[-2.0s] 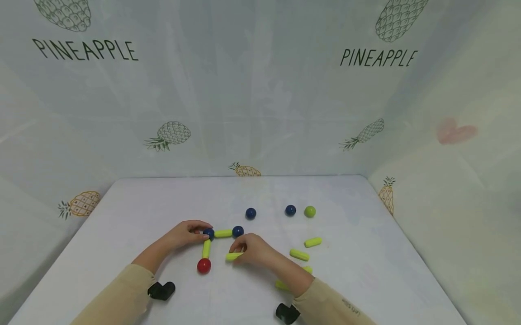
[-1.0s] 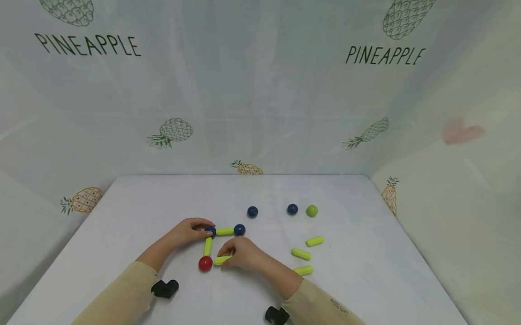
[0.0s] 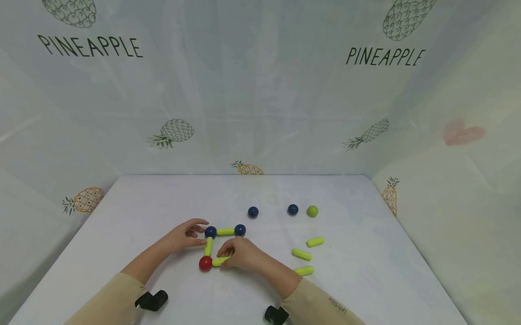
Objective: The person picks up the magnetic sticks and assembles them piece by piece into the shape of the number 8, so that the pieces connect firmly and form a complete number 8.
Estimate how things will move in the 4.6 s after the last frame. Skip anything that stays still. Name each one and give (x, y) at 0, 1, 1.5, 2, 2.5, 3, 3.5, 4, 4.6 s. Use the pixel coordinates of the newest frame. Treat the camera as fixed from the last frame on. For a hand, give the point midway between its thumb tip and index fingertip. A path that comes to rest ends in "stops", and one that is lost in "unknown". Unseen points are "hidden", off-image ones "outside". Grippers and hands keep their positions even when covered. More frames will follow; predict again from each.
dark blue magnetic ball: (253, 212) (253, 212) (253, 212) (252, 213) (252, 211) (253, 214) (254, 223) (252, 232) (248, 244)
left hand: (207, 237) (207, 257) (208, 264) stops
right hand: (218, 268) (241, 234) (250, 222) (250, 217) (249, 214) (250, 218) (251, 227) (248, 238) (244, 251)

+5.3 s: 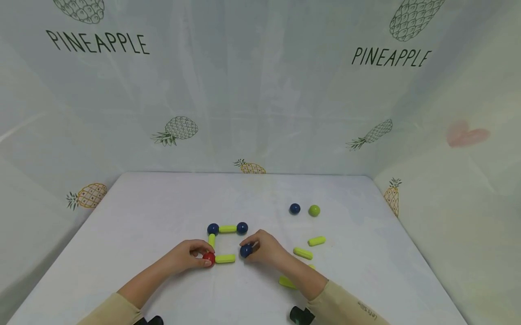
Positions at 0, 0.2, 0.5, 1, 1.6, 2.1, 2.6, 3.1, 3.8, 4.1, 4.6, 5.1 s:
yellow-green magnetic stick: (287, 283) (287, 283) (287, 283) (287, 283) (287, 283) (287, 283) (287, 283) (289, 283) (280, 278) (273, 265) (260, 252) (249, 243)
right hand: (242, 258) (241, 260) (239, 264) (237, 266) (245, 263) (264, 271) (275, 283) (282, 290) (277, 285) (269, 272) (255, 257) (245, 247)

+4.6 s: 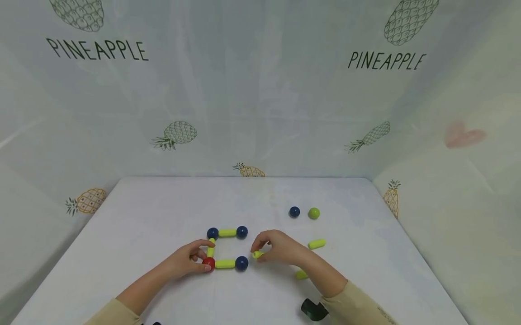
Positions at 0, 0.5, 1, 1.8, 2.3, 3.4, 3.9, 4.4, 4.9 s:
yellow-green magnetic stick: (225, 265) (225, 265) (225, 265) (225, 265) (225, 265) (225, 265) (235, 256) (251, 247) (261, 239)
dark blue magnetic ball: (242, 264) (242, 264) (242, 264) (242, 264) (242, 264) (242, 264) (251, 255) (265, 246) (275, 239)
yellow-green magnetic stick: (260, 255) (248, 246) (245, 242) (242, 246) (242, 246) (241, 245) (250, 240) (263, 231) (274, 226)
red magnetic ball: (208, 265) (208, 265) (208, 265) (208, 265) (208, 265) (208, 265) (219, 256) (234, 245) (247, 238)
dark blue magnetic ball: (212, 234) (212, 234) (212, 234) (212, 234) (212, 234) (212, 234) (222, 227) (236, 219) (246, 213)
dark blue magnetic ball: (242, 232) (242, 232) (242, 232) (242, 232) (242, 232) (242, 232) (250, 226) (263, 219) (272, 213)
yellow-green magnetic stick: (227, 233) (227, 233) (227, 233) (227, 233) (227, 233) (227, 233) (236, 227) (250, 219) (259, 214)
yellow-green magnetic stick: (211, 248) (211, 248) (211, 248) (211, 248) (211, 248) (211, 248) (220, 240) (235, 232) (246, 225)
left hand: (213, 261) (213, 261) (213, 261) (213, 261) (213, 261) (213, 260) (223, 253) (237, 244) (247, 238)
right hand: (255, 260) (245, 250) (241, 242) (242, 242) (242, 243) (241, 241) (250, 236) (263, 231) (270, 228)

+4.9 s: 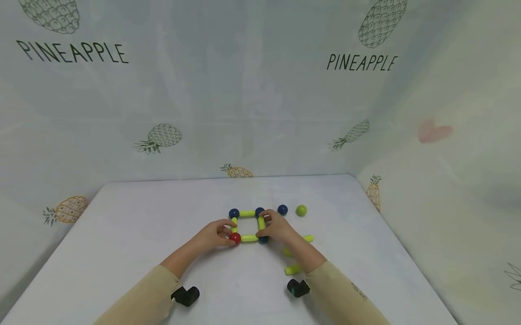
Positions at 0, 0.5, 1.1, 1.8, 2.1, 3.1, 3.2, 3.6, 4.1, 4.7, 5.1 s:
yellow-green magnetic stick: (250, 238) (255, 234) (258, 230) stops
dark blue magnetic ball: (264, 237) (269, 232) (272, 228) stops
yellow-green magnetic stick: (262, 225) (267, 220) (270, 216) stops
yellow-green magnetic stick: (288, 253) (288, 253) (288, 253) (288, 253) (288, 253) (285, 248) (283, 249) (277, 249) (261, 246) (249, 246) (245, 246)
red magnetic ball: (235, 238) (241, 233) stops
dark blue magnetic ball: (234, 214) (239, 210) stops
yellow-green magnetic stick: (247, 214) (252, 209) stops
yellow-green magnetic stick: (234, 226) (240, 221) stops
left hand: (235, 238) (242, 234) (246, 232) (244, 216) (245, 211) stops
right hand: (258, 227) (263, 227) (276, 239) (288, 255) (288, 256) (282, 254) (280, 255) (272, 252) (258, 246) (247, 245) (244, 245)

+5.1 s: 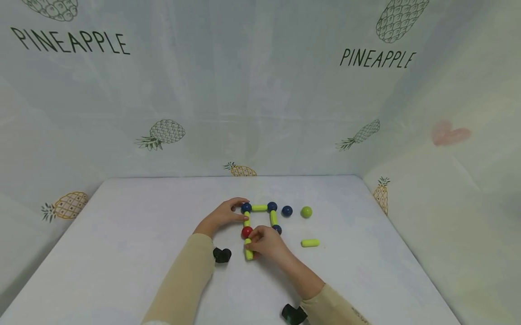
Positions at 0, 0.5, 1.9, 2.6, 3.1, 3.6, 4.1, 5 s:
right hand: (248, 248) (246, 246) (256, 240) (279, 225) (288, 216) (288, 212) (287, 213) (285, 217)

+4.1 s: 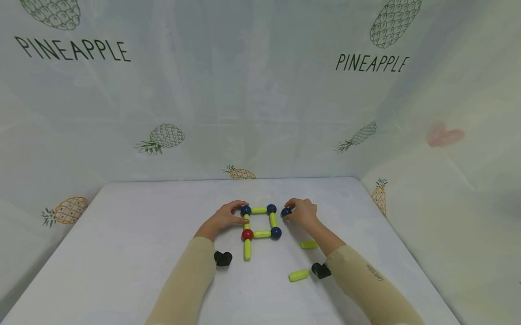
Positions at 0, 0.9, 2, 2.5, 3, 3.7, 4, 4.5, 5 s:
dark blue magnetic ball: (287, 212) (284, 216) (268, 236) (262, 245) (257, 255) (253, 264) stops
right hand: (286, 215) (284, 219) (267, 240) (261, 250) (255, 260) (251, 269) stops

